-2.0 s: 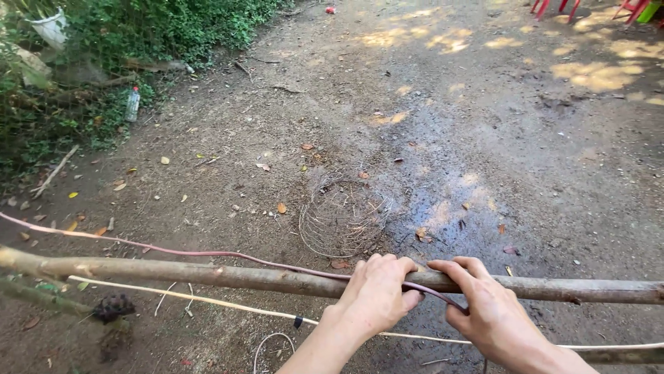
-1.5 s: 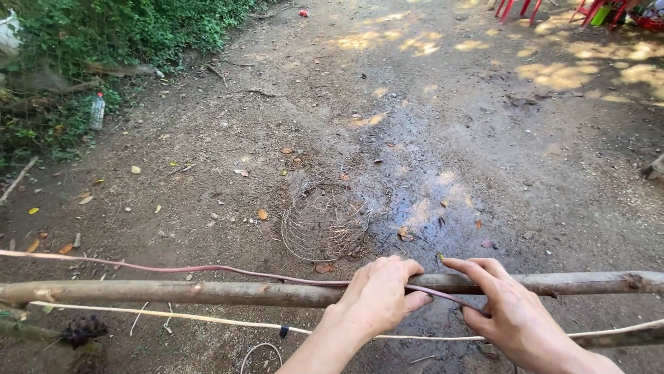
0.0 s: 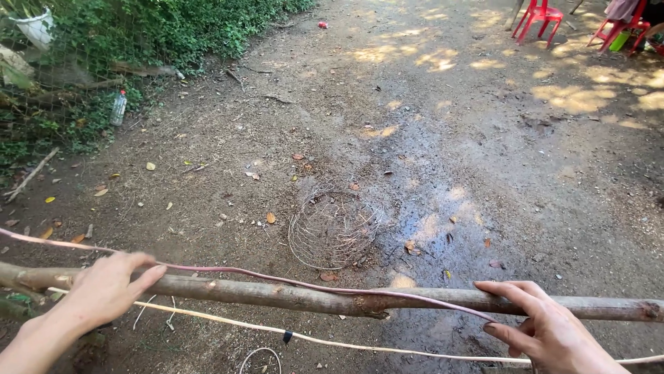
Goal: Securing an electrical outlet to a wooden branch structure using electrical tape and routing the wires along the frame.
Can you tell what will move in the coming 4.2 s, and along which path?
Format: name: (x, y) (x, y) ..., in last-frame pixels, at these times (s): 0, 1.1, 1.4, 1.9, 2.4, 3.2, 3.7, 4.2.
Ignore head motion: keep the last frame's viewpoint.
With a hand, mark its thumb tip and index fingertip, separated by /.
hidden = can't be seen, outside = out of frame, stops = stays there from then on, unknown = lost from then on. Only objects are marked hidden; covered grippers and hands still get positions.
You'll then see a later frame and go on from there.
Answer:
pinkish-brown electrical cable: (311, 287) (308, 321) (306, 319) (309, 327) (321, 331) (225, 307) (255, 314) (253, 314)
left hand: (162, 267)/(158, 264) (101, 310)/(97, 311) (105, 325)/(111, 312) (102, 333)/(108, 319) (124, 334)/(120, 306) (144, 319)/(134, 304) (62, 290)/(61, 329) (50, 293)/(56, 287)
right hand: (490, 329)/(476, 289) (488, 333)/(477, 289) (484, 332)/(475, 289) (481, 336)/(475, 289) (479, 336)/(474, 287) (479, 325)/(482, 278) (487, 322)/(489, 284) (488, 322)/(489, 287)

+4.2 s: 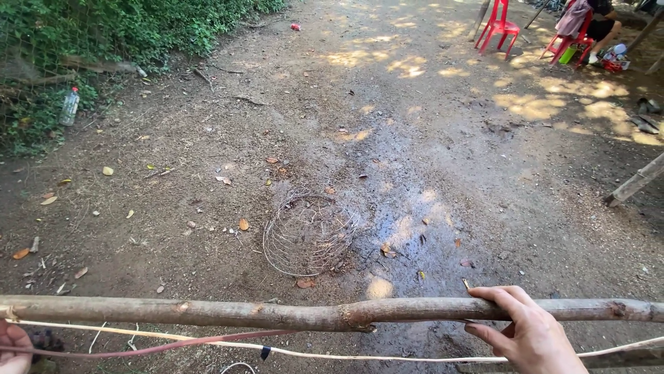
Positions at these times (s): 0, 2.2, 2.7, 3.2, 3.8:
pinkish-brown electrical cable: (228, 337) (321, 338) (310, 337) (465, 326) (626, 320)
right hand: (470, 331)/(468, 295) (533, 335)/(526, 300) (529, 333)/(524, 300) (557, 341)/(533, 290) (658, 343)/(635, 266)

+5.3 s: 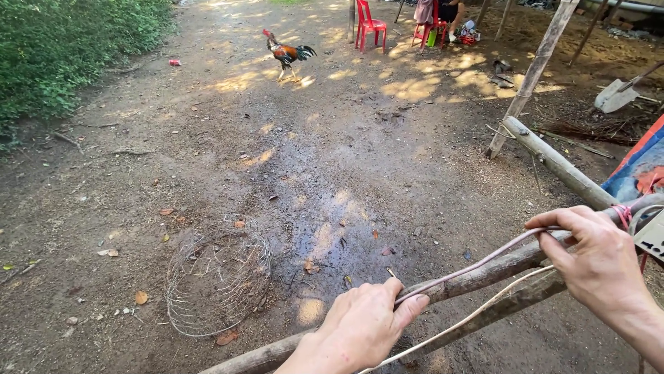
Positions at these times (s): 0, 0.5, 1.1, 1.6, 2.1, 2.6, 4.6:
pinkish-brown electrical cable: (477, 265) (494, 264) (506, 261) (503, 276) (569, 240) (564, 143) (604, 115)
left hand: (425, 297)/(393, 308) (446, 296)/(422, 295) (446, 286)/(443, 277) (453, 280)/(443, 280) (558, 245)/(556, 248) (520, 163)/(536, 161) (582, 103)/(590, 102)
right hand: (542, 236)/(530, 228) (561, 243)/(550, 234) (567, 269)/(565, 259) (567, 314)/(566, 311) (583, 262)/(593, 231) (622, 315)/(646, 280) outside

